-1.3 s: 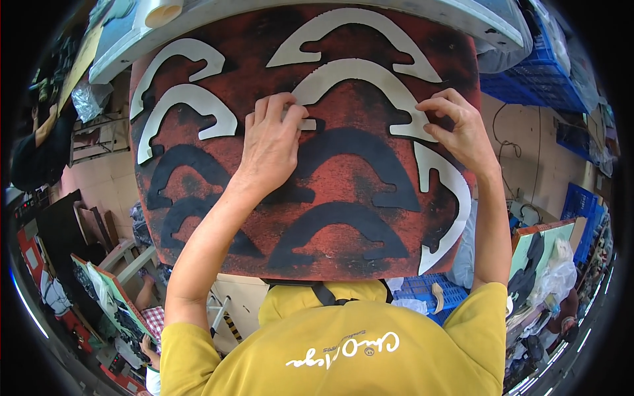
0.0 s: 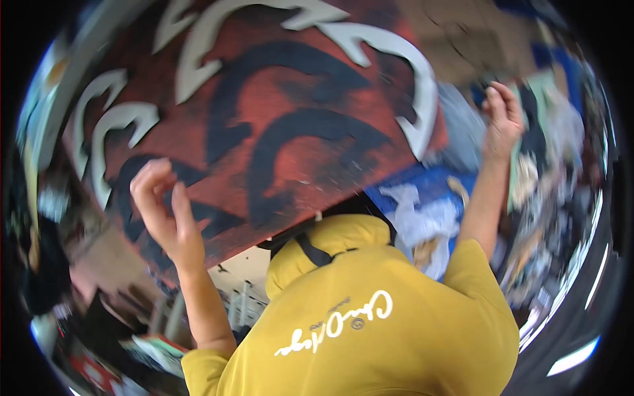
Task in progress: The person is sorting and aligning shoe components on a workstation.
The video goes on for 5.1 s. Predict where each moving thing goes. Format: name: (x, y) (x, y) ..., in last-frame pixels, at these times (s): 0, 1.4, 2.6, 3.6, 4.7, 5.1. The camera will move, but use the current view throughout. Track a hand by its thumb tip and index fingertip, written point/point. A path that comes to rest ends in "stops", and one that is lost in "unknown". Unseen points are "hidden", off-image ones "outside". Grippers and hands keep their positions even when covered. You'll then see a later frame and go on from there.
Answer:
white arch-shaped shoe piece: hidden (455, 191) (438, 252) (348, 279) (180, 313) (167, 328)
black arch-shaped shoe piece: (162, 216) (162, 216) (162, 216) (162, 216) (164, 209) (143, 254)
left hand: (183, 187)/(173, 171) (434, 259)/(445, 256) (448, 249)/(444, 247) (323, 290)/(322, 281) (193, 344)/(194, 320) (166, 351)/(169, 326)
right hand: (484, 93)/(486, 87) (459, 202)/(461, 201) (445, 254)/(440, 250) (378, 279)/(369, 276) (215, 215)/(189, 198) (185, 298)/(148, 255)

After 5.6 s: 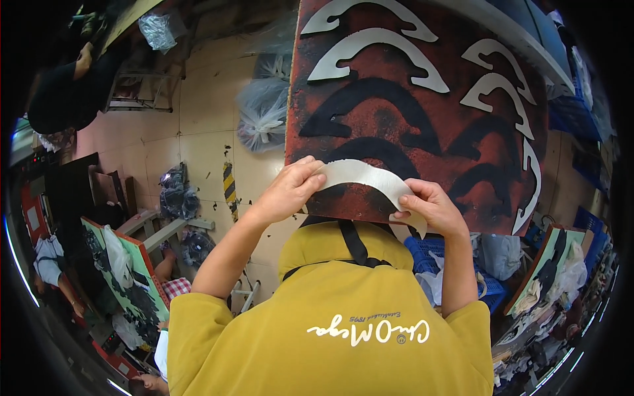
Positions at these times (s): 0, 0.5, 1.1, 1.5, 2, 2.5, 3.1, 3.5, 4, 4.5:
white arch-shaped shoe piece: (355, 171) (380, 97) (378, 92) stops
left hand: (325, 175)/(328, 178) (336, 107)/(351, 93) (335, 102)/(349, 92) (336, 103)/(352, 93) (334, 105)/(354, 93) (329, 110)/(355, 96) (330, 106)/(354, 95) stops
right hand: (398, 195)/(391, 194) (420, 114)/(417, 111) (418, 109)/(418, 102) (418, 110)/(418, 102) (417, 109)/(419, 100) (417, 110)/(418, 100) (439, 134)/(441, 125) (437, 138)/(438, 128) (433, 138)/(437, 125) (422, 128)/(410, 109)

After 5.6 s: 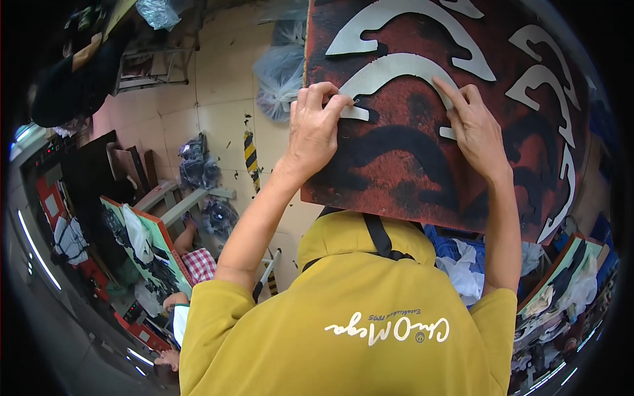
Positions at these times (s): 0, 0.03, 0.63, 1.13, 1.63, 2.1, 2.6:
white arch-shaped shoe piece: (401, 64) (403, 64) (426, 75) stops
white arch-shaped shoe piece: hidden hidden hidden (504, 285) (503, 281) (516, 307) (490, 330)
left hand: (332, 115)/(348, 102) (331, 115)/(348, 103) (315, 128)/(335, 111) (462, 270)/(472, 272) (473, 306)/(478, 308) (479, 316)/(482, 318) (482, 326)/(482, 321)
right hand: (452, 115)/(438, 83) (451, 118)/(439, 83) (517, 190)/(526, 175) (475, 292)/(474, 291) (495, 284)/(496, 284) (507, 309)/(506, 308) (480, 324)/(478, 324)

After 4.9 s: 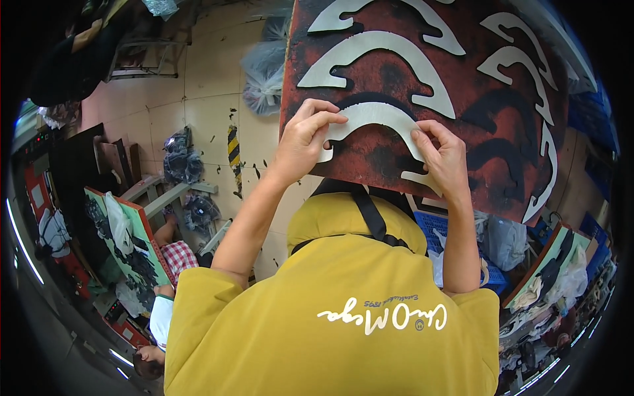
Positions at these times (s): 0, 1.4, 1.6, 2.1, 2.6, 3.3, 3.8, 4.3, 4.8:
white arch-shaped shoe piece: (374, 113) (371, 104) (373, 103) (378, 104) (381, 104) (369, 102) (358, 104) stops
left hand: (325, 123)/(345, 123) (324, 126)/(342, 110) (326, 128)/(340, 112) (323, 124)/(340, 110) (321, 126)/(341, 109) (323, 126)/(344, 110) (300, 147)/(310, 124) (310, 149)/(310, 117) (314, 133)/(311, 122)
right hand: (414, 134)/(412, 132) (409, 124)/(414, 120) (408, 124)/(414, 119) (430, 153)/(436, 145) (428, 153)/(435, 142) (387, 120)/(379, 107) (385, 115)/(375, 103) (382, 117)/(376, 102) (367, 116)/(385, 100)

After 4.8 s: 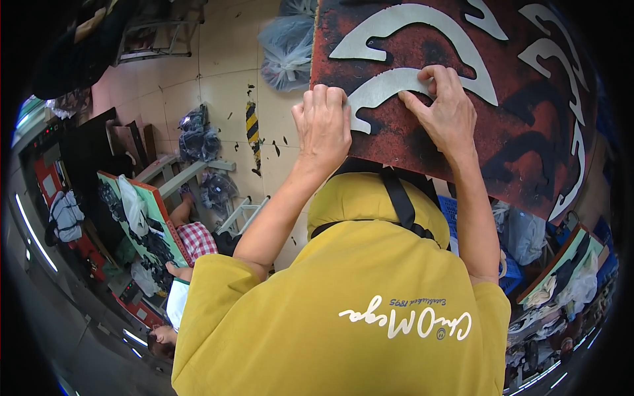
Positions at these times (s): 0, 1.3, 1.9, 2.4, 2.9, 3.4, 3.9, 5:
white arch-shaped shoe piece: (396, 80) (397, 80) (419, 82) (421, 88) stops
white arch-shaped shoe piece: hidden hidden hidden (535, 275) (511, 276) (507, 274) (512, 276) (509, 307)
left hand: (346, 110)/(343, 99) (361, 126)/(365, 114) (361, 120)/(362, 113) (347, 121)/(346, 112) (480, 243)/(491, 242) (504, 280)/(509, 280) (497, 286)/(500, 289) (497, 284)/(496, 284)
right hand: (405, 95)/(424, 79) (411, 92)/(425, 82) (467, 154)/(471, 141) (462, 160)/(468, 151) (501, 275)/(506, 276) (496, 274)/(497, 273) (495, 272)/(495, 272) (493, 291)/(491, 289)

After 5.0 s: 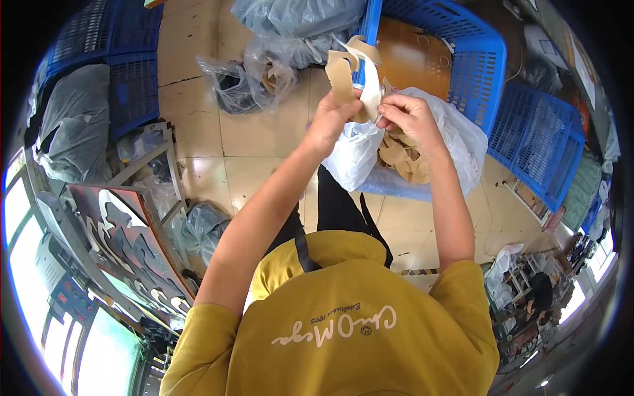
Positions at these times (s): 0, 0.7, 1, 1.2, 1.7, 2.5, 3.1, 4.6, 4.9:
white arch-shaped shoe piece: (371, 89) (436, 121) (412, 126) (393, 127) (220, 238) (152, 337) (134, 304) (110, 275) (111, 274)
tan paper-backed shoe piece: (340, 77) (355, 72) stops
left hand: (358, 102)/(365, 97) (355, 71)/(347, 62) (382, 133)/(383, 119) (377, 151)/(378, 153) (258, 196)/(261, 177) (174, 322)/(169, 297) (165, 293)/(165, 289) (139, 267)/(132, 260) (140, 267)/(133, 259)
right hand: (378, 107)/(376, 110) (436, 135)/(437, 132) (391, 144)/(398, 142) (374, 161)/(380, 158) (399, 134)/(417, 117) (149, 301)/(159, 298) (137, 259)/(140, 257) (116, 229)/(115, 226) (117, 229)/(116, 225)

